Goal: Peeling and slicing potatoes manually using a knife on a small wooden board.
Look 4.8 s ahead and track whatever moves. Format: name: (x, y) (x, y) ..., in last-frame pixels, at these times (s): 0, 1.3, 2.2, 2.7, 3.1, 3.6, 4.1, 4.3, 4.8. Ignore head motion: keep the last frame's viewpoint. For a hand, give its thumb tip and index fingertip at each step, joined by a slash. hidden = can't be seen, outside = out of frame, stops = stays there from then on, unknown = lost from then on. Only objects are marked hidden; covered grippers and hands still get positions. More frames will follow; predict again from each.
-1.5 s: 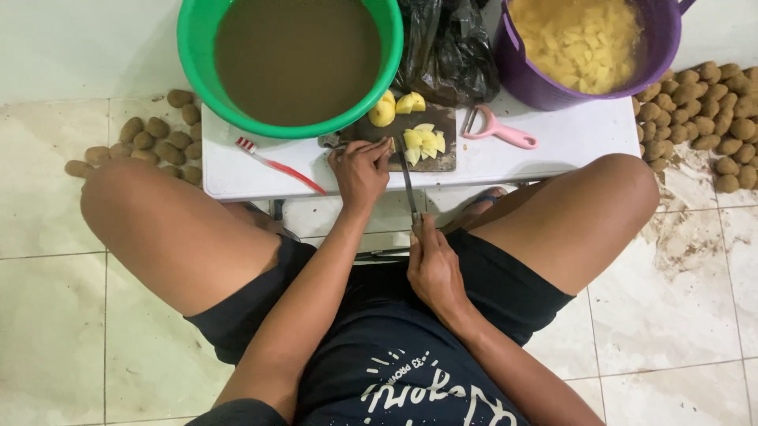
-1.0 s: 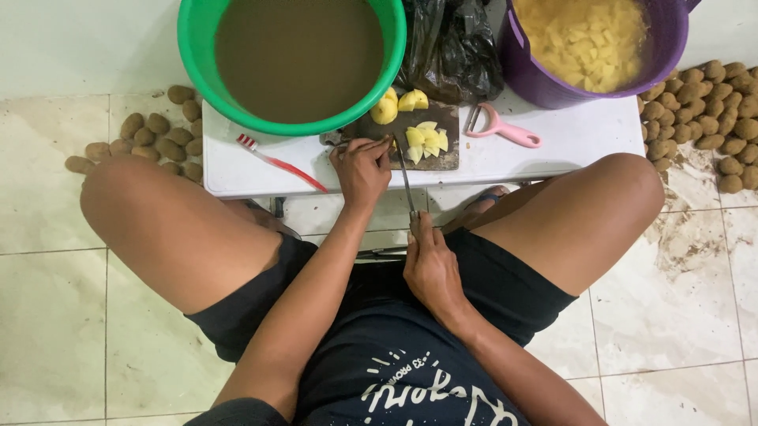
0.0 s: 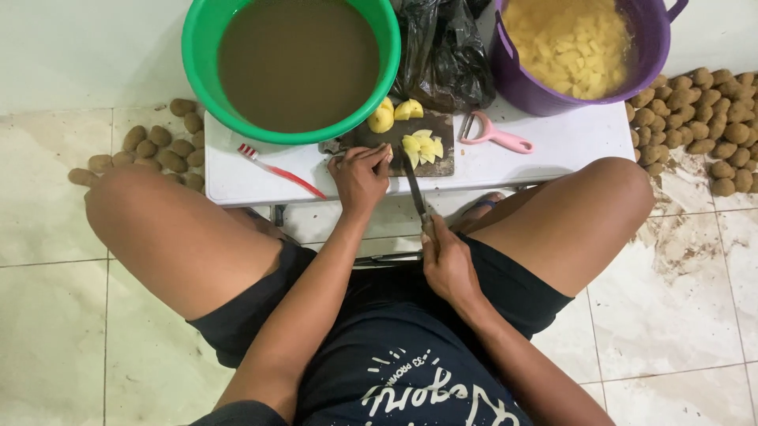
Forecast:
kitchen knife: (418, 198) (434, 187) (406, 196) (408, 195) (407, 194) (405, 193) (402, 191) (403, 194) (416, 203)
right hand: (423, 235)/(434, 212) (440, 236)/(448, 203) (409, 237)/(413, 204) (414, 240)/(417, 205) (410, 239)/(414, 208) (411, 241)/(413, 207) (406, 229)/(410, 200) (406, 236)/(410, 207) (423, 244)/(428, 215)

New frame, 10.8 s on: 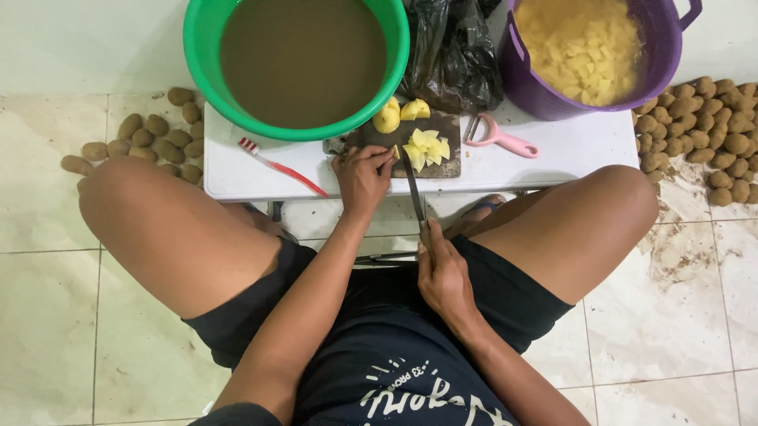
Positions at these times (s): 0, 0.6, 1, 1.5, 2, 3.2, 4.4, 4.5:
left hand: (392, 160)/(395, 152) (387, 162)/(390, 158) (389, 157)/(393, 151) (388, 159)/(392, 152) (388, 158)/(393, 152) (379, 158)/(376, 153) stops
right hand: (423, 249)/(431, 215) (414, 247)/(420, 217) (413, 240)/(418, 209) (419, 249)/(426, 215) (417, 247)/(421, 216) (420, 242)/(429, 210) (416, 243)/(415, 213) (415, 242)/(414, 211)

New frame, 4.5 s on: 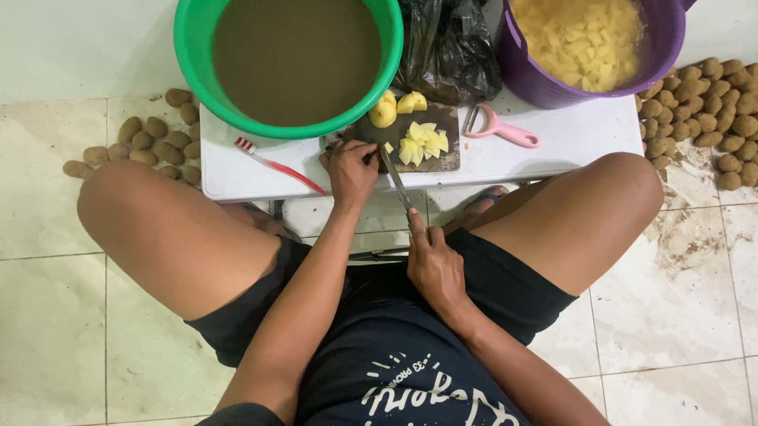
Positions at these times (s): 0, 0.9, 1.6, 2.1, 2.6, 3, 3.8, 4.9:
right hand: (414, 237)/(412, 207) (422, 243)/(420, 212) (416, 241)/(413, 209) (416, 238)/(414, 208) (418, 245)/(415, 212) (415, 241)/(413, 210) (422, 244)/(424, 215) (424, 250)/(422, 217)

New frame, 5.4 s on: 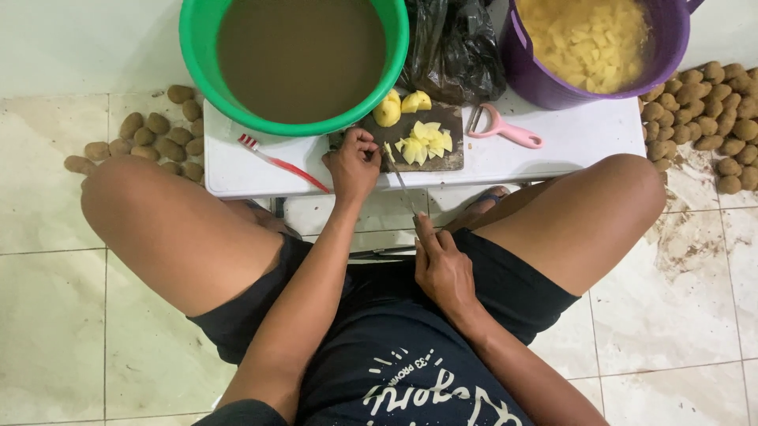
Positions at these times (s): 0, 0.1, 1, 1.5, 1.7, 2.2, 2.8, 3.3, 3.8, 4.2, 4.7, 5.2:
kitchen knife: (406, 196) (405, 195) (414, 202) (404, 194) (401, 187) (418, 202) (459, 188) (463, 189) (432, 197) (418, 186) (421, 185) (437, 186)
left hand: (379, 152)/(371, 143) (378, 153)/(371, 143) (381, 153)/(371, 143) (378, 155)/(371, 140) (378, 153)/(370, 139) (380, 152)/(374, 142) (430, 153)/(407, 126) (431, 151)/(410, 124) (381, 145)/(377, 134) (377, 147)/(374, 138) (403, 127)/(411, 111) (418, 111)/(431, 95)
right hand: (419, 244)/(417, 212) (418, 243)/(416, 212) (430, 257)/(427, 222) (418, 240)/(416, 208) (416, 232)/(414, 200) (435, 254)/(432, 222) (483, 225)/(463, 206) (495, 225)/(470, 206) (441, 243)/(442, 213) (431, 226)/(434, 196) (437, 230)/(438, 199) (446, 225)/(451, 197)

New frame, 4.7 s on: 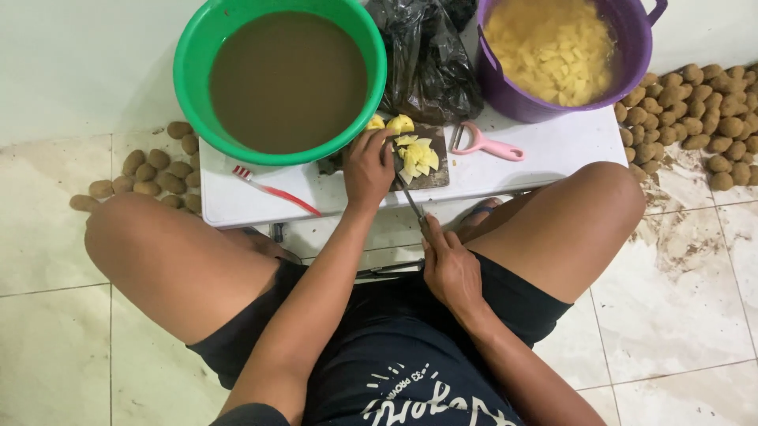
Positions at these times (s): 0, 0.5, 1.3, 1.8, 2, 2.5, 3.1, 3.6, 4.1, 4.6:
kitchen knife: (410, 200) (425, 201) (421, 204) (426, 193) (424, 192) (430, 194) (447, 196) (440, 193) (441, 194) (456, 196)
peeled potato wedge: (394, 124) (400, 125) (408, 126) (386, 150) (382, 159) (382, 165) (379, 166) (381, 162) (385, 169) (385, 170)
pile of potato slices: (417, 157) (417, 157) (417, 157) (422, 158) (423, 157) (427, 153) (428, 153) (428, 150) stops
left hand: (389, 146)/(395, 131) (405, 130)/(416, 114) (418, 133)/(412, 118) (382, 156)/(379, 138) (377, 162)/(377, 148) (379, 172)/(383, 157) (378, 172)/(381, 158) (378, 171)/(384, 160) (386, 178)/(382, 177) (423, 171)/(420, 161)
right hand: (429, 243)/(428, 213) (437, 238)/(440, 210) (433, 241)/(436, 213) (430, 230)/(438, 204) (430, 231)/(438, 203) (442, 236)/(446, 206) (476, 226)/(470, 203) (459, 226)/(458, 199) (468, 224)/(458, 204) (489, 222)/(478, 199)

